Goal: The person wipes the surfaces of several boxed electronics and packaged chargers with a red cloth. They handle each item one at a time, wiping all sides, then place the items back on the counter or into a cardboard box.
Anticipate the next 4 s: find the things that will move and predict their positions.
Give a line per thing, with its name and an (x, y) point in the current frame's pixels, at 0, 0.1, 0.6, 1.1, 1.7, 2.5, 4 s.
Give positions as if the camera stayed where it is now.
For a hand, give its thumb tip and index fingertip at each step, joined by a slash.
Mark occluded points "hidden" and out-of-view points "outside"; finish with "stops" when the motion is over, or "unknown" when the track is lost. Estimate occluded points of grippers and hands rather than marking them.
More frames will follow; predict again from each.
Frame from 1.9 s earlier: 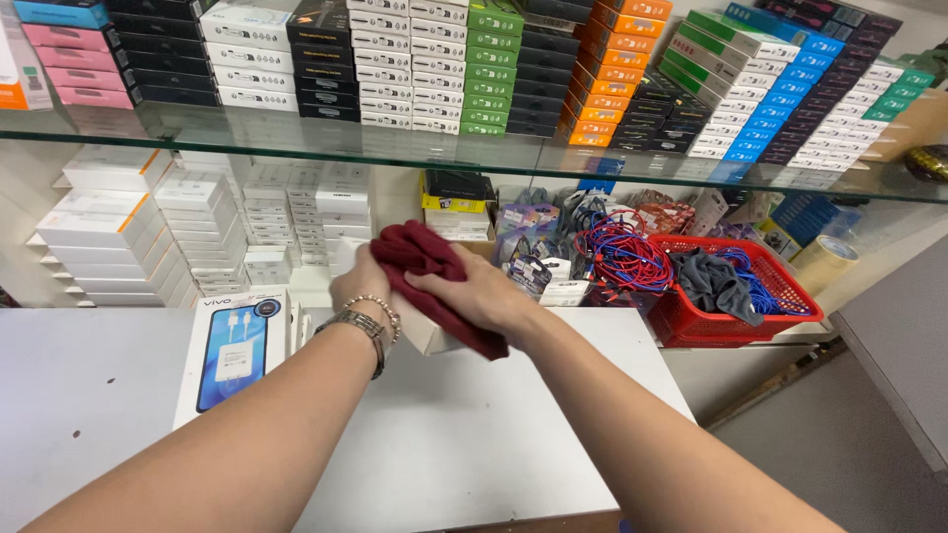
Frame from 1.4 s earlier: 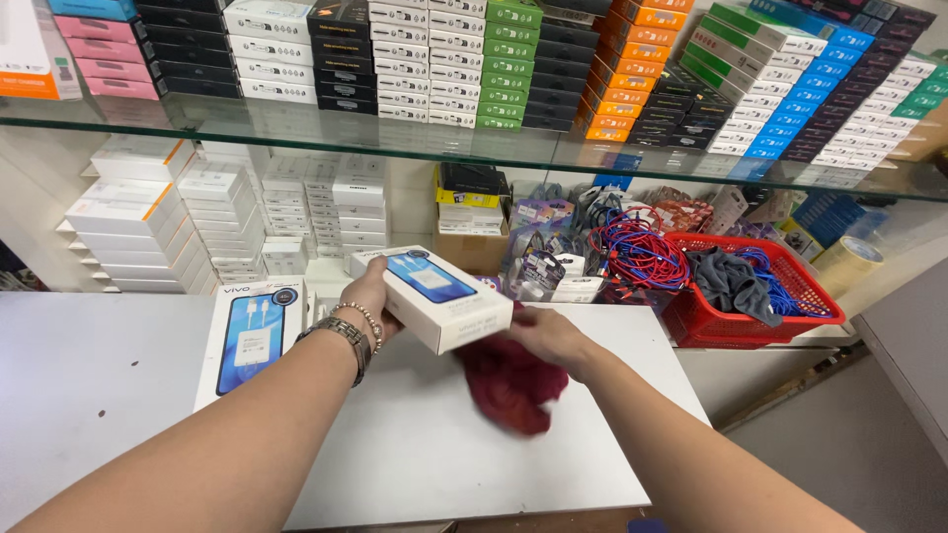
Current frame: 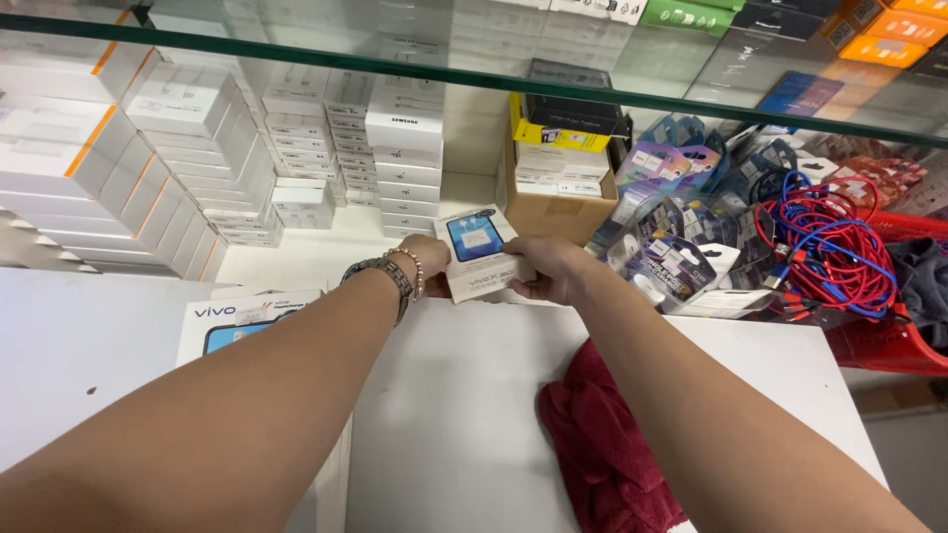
red cloth: (600, 452) (600, 452) (600, 452) (600, 452) (600, 452) (600, 452) (549, 473)
white vivo charger box: (478, 252) (481, 253) (480, 243) (476, 216) (477, 213) (483, 282) (483, 282)
white vivo charger box: (244, 329) (244, 329) (244, 329) (244, 329) (244, 329) (300, 349) (453, 221)
left hand: (447, 256)/(452, 260) (449, 260)/(454, 261) (453, 253)/(457, 260) (454, 248)/(454, 256) (478, 251)/(481, 256) (205, 348)/(188, 341) (465, 263)/(510, 258)
right hand: (506, 244)/(499, 256) (506, 244)/(501, 254) (502, 242)/(496, 251) (493, 246)/(471, 260) (497, 252)/(482, 262) (376, 328)/(362, 344) outside/(554, 440)

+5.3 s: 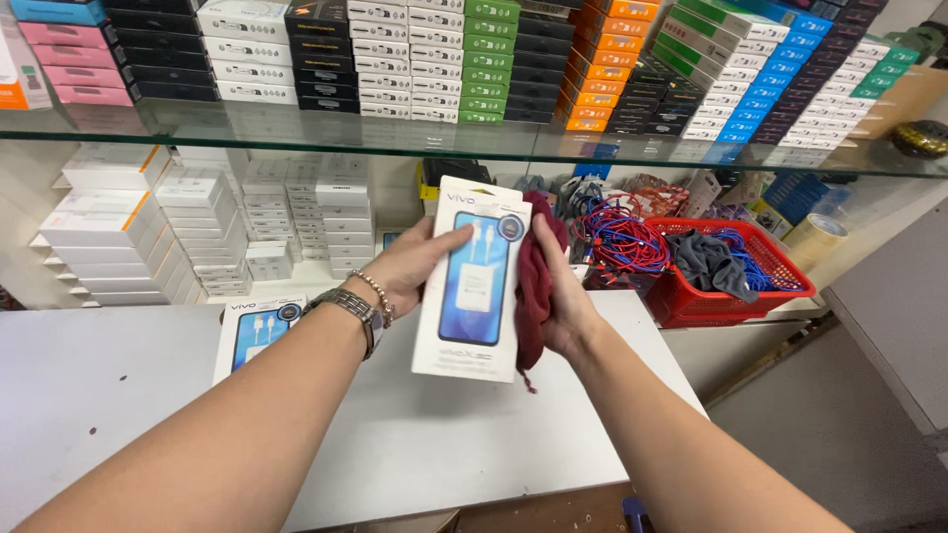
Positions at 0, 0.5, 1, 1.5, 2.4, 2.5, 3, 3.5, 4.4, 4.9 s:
red cloth: (533, 289) (519, 288) (516, 280) (505, 287) (512, 249) (512, 256) (521, 299) (538, 280) (511, 416) (511, 416)
white vivo charger box: (474, 281) (478, 306) (470, 301) (477, 298) (440, 339) (444, 344) (451, 373) (480, 314) (422, 308) (415, 274)
left hand: (469, 231)/(463, 223) (498, 216)/(517, 234) (507, 225)/(417, 226) (515, 222)/(513, 231) (468, 232)/(492, 279) (458, 233)/(485, 283) (503, 332)/(497, 303) (473, 242)/(468, 243) (387, 275)/(375, 280) (386, 280)/(388, 283)
right hand: (544, 226)/(500, 237) (518, 214)/(494, 228) (528, 203)/(519, 202) (534, 209)/(535, 202) (508, 222)/(497, 223) (517, 218)/(505, 225) (521, 268)/(513, 267) (527, 259)/(504, 269) (449, 303)/(433, 313) (429, 268)/(420, 275)

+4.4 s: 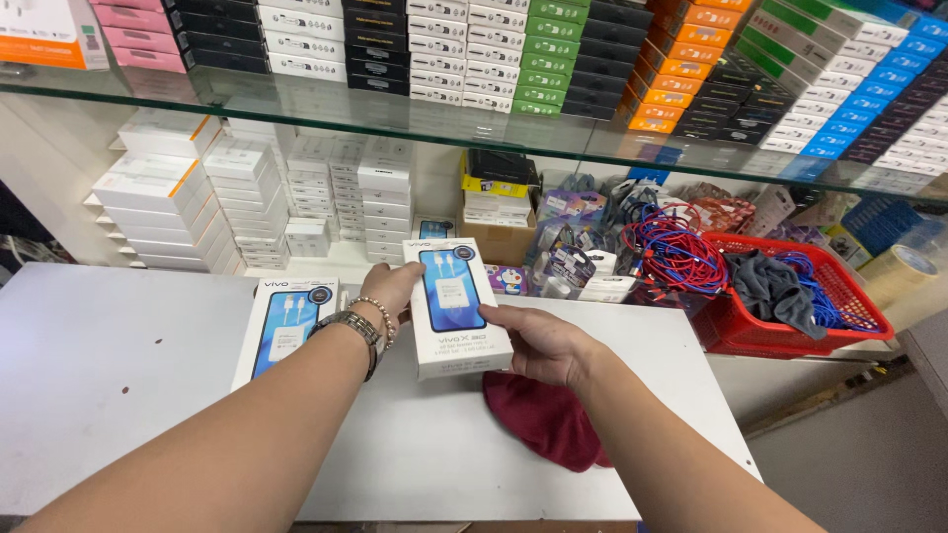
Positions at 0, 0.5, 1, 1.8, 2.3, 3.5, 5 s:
red cloth: (545, 420) (545, 420) (545, 420) (545, 420) (545, 420) (410, 324) (441, 240)
white vivo charger box: (453, 305) (446, 264) (440, 254) (437, 241) (436, 230) (424, 240) (424, 240)
white vivo charger box: (286, 329) (286, 329) (286, 329) (286, 329) (286, 329) (357, 309) (383, 293)
left hand: (421, 267)/(408, 271) (419, 271)/(420, 274) (417, 260)/(418, 263) (421, 262)/(419, 270) (438, 262)/(443, 264) (384, 349)/(302, 281) (412, 270)/(405, 237)
right hand: (484, 306)/(465, 314) (464, 263)/(454, 269) (457, 251)/(448, 261) (464, 263)/(459, 274) (459, 254)/(443, 267) (397, 293)/(411, 281) (438, 179)/(446, 179)

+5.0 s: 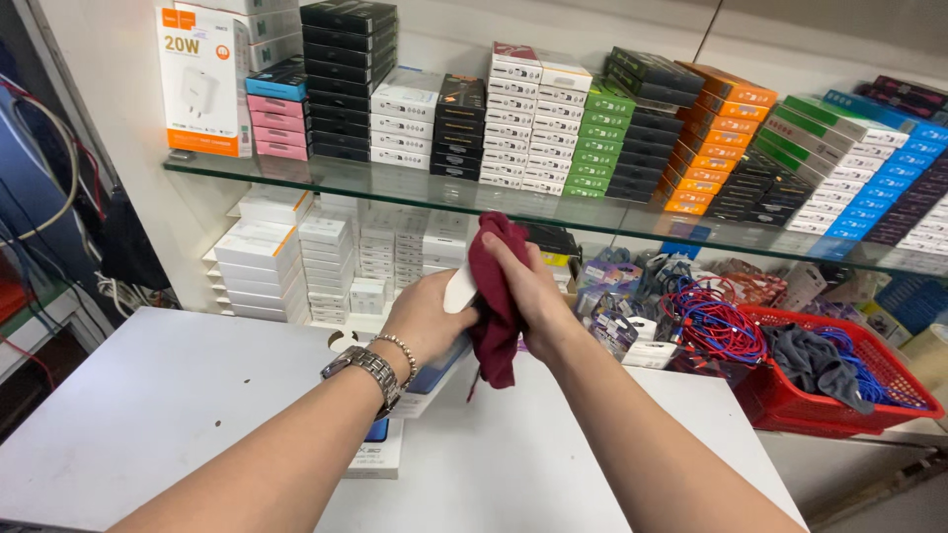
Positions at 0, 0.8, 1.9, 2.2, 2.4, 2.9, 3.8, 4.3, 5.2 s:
red cloth: (496, 296) (578, 325) (524, 278) (542, 309) (526, 284) (571, 335) (604, 340) (573, 337) (571, 489)
white vivo charger box: (441, 343) (555, 350) (534, 359) (515, 355) (506, 334) (487, 321) (555, 363) (522, 368) (500, 361)
left hand: (483, 315)/(476, 289) (585, 306)/(577, 311) (502, 267)/(548, 292) (529, 266)/(551, 305) (496, 238)/(532, 271) (407, 283)/(459, 298) (567, 301)/(578, 325) (558, 350)/(551, 335) (480, 320)/(478, 326)
right hand: (504, 244)/(505, 245) (596, 256)/(552, 269) (541, 257)/(549, 263) (550, 254)/(550, 262) (526, 247)/(536, 250) (590, 294)/(593, 291) (626, 293)/(626, 286) (589, 286)/(579, 279) (530, 365)/(513, 363)

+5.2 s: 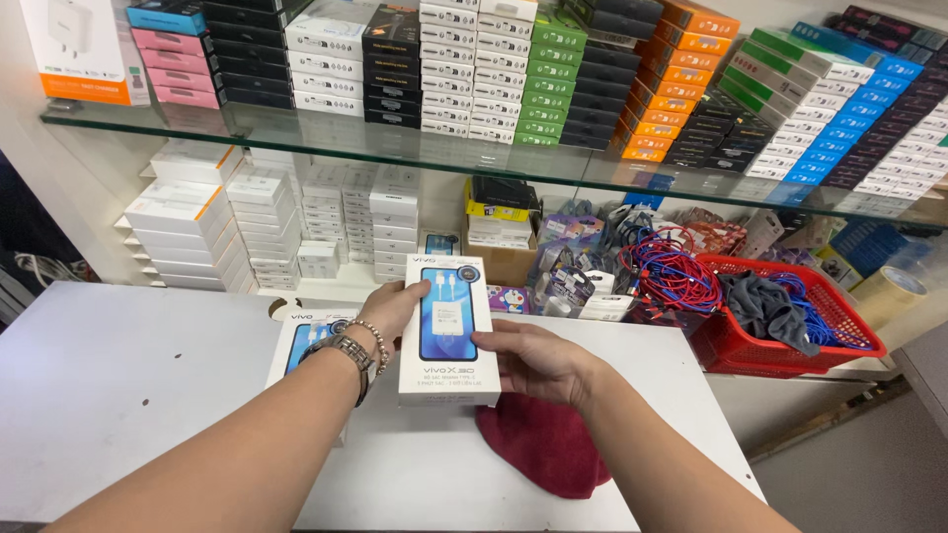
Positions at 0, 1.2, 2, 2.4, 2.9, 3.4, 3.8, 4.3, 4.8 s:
red cloth: (542, 444) (542, 444) (542, 444) (542, 444) (542, 444) (542, 444) (542, 444) (552, 409) (437, 311)
white vivo charger box: (447, 329) (439, 267) (440, 275) (440, 255) stops
white vivo charger box: (308, 348) (308, 348) (308, 348) (308, 348) (308, 348) (335, 373) (359, 381) (420, 380) (447, 395)
left hand: (429, 285)/(430, 291) (423, 299)/(414, 284) (420, 294)/(419, 302) (411, 271)/(429, 281) (425, 269)/(435, 282) (296, 326)/(294, 322) (321, 373)/(321, 397) (409, 372)/(408, 367) (415, 318)/(428, 321)
right hand: (476, 334)/(461, 331) (447, 268)/(463, 253) (459, 304)/(465, 315) (469, 282)/(462, 287) (466, 274)/(450, 285) (401, 306)/(395, 326) (380, 363)/(373, 377) (492, 437)/(526, 389) (420, 333)/(454, 296)

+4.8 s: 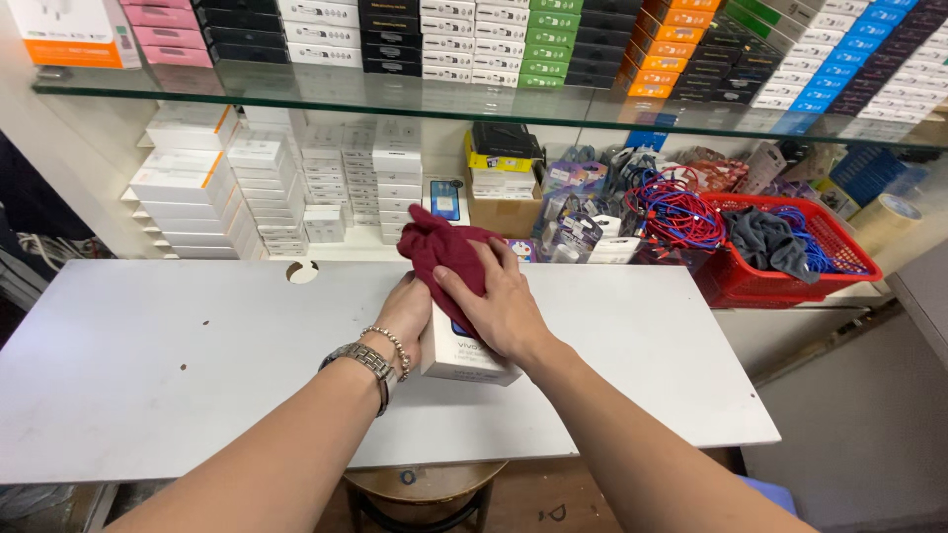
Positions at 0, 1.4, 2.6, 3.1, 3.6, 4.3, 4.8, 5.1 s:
red cloth: (449, 259) (505, 228) (481, 255) (485, 229) (441, 285) (473, 333) (467, 362) (466, 270)
white vivo charger box: (467, 338) (440, 271) (436, 278) (454, 301) (367, 263) (397, 345) (421, 343) (431, 273)
left hand: (434, 262)/(444, 266) (425, 205)/(420, 205) (416, 206)/(396, 223) (449, 232)/(439, 221) (337, 209)/(298, 225) (379, 278)/(362, 299) (418, 312)/(418, 330) (437, 262)/(440, 255)
right hand: (441, 275)/(470, 238) (506, 185)/(476, 196) (450, 220)/(462, 218) (475, 183)/(482, 172) (414, 279)/(433, 245) (451, 304)/(463, 294) (451, 310)/(451, 314) (443, 230)/(456, 217)

